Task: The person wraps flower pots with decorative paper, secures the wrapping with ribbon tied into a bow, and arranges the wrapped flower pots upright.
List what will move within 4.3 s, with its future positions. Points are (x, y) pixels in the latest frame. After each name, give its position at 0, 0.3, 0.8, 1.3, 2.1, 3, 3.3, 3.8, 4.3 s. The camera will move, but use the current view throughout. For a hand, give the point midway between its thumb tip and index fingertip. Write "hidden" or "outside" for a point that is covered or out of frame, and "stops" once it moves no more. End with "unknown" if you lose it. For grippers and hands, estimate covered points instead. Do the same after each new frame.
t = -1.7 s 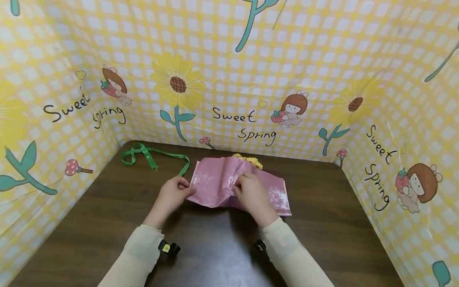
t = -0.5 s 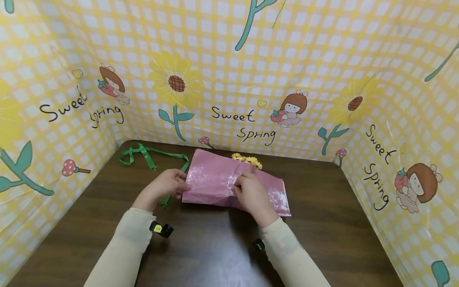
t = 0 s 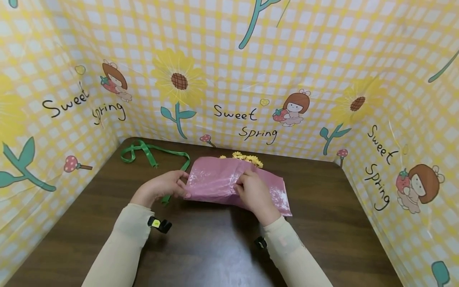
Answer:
pink wrapping paper: (232, 183) (232, 182) (231, 182) (237, 178) (241, 184) stops
left hand: (184, 185) (184, 186) (199, 169) (228, 191) (230, 194) stops
right hand: (228, 186) (228, 186) (226, 185) (232, 186) (275, 191) (275, 198) (280, 202) (284, 205) (287, 176)

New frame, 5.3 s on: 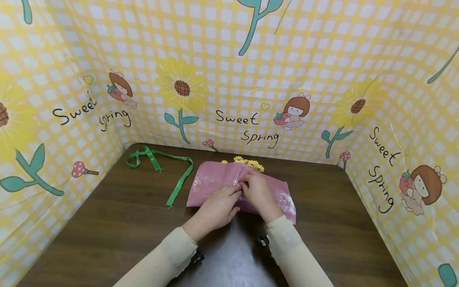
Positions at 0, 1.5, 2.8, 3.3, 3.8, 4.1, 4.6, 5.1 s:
pink wrapping paper: (240, 182) (236, 191) (240, 190) (242, 190) (242, 190) (243, 190) (244, 191) (247, 192)
left hand: (233, 198) (204, 198) (189, 208) (193, 207) (192, 210) (191, 211) (195, 207) (201, 205)
right hand: (233, 182) (228, 196) (221, 197) stops

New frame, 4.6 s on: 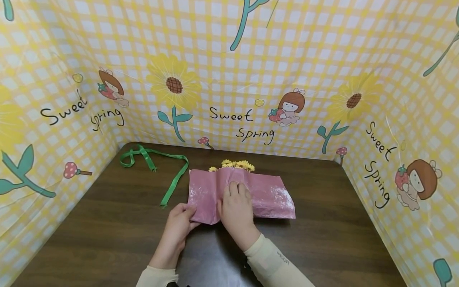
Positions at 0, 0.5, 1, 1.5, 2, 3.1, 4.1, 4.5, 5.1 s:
pink wrapping paper: (239, 189) (241, 190) (244, 191) (245, 190) (246, 189) (248, 191) (247, 192) (245, 193) (243, 192)
left hand: (189, 206) (194, 204) (200, 201) (201, 201) (208, 200) (215, 200) (220, 200) (225, 200) (228, 200)
right hand: (217, 194) (216, 195) (218, 194) (224, 192) (223, 193) (224, 192) (227, 192) stops

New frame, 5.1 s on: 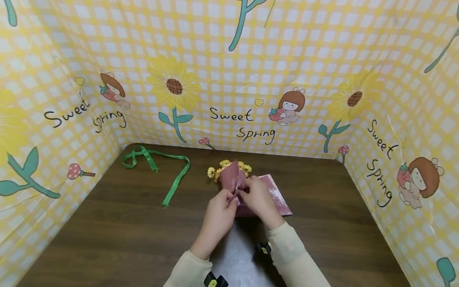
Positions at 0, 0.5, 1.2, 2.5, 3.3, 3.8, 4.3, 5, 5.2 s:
left hand: (228, 199) (231, 202) (238, 208) (231, 195) (229, 194) (232, 194) stops
right hand: (230, 191) (235, 183) (236, 188) (240, 187) (238, 191) (238, 190) (238, 190) (238, 191) (233, 200)

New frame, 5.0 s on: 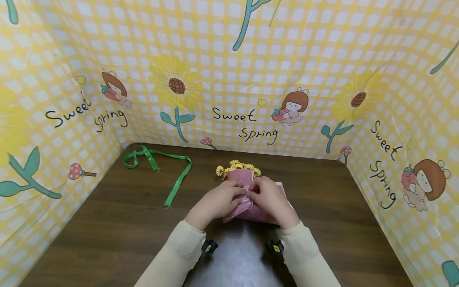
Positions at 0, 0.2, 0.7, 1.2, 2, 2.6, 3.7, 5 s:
right hand: (241, 192) (237, 201) (232, 216) (231, 214) (231, 218) (281, 198) (279, 205) (278, 203)

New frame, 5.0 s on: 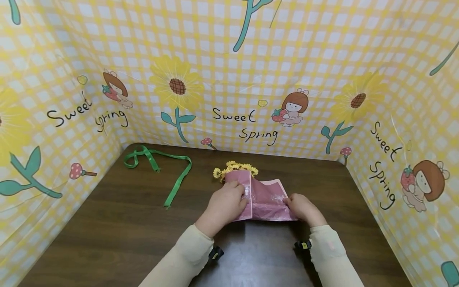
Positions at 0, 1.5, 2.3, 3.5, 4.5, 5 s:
right hand: (278, 204) (278, 204) (278, 196) (274, 190) (260, 182) (250, 183)

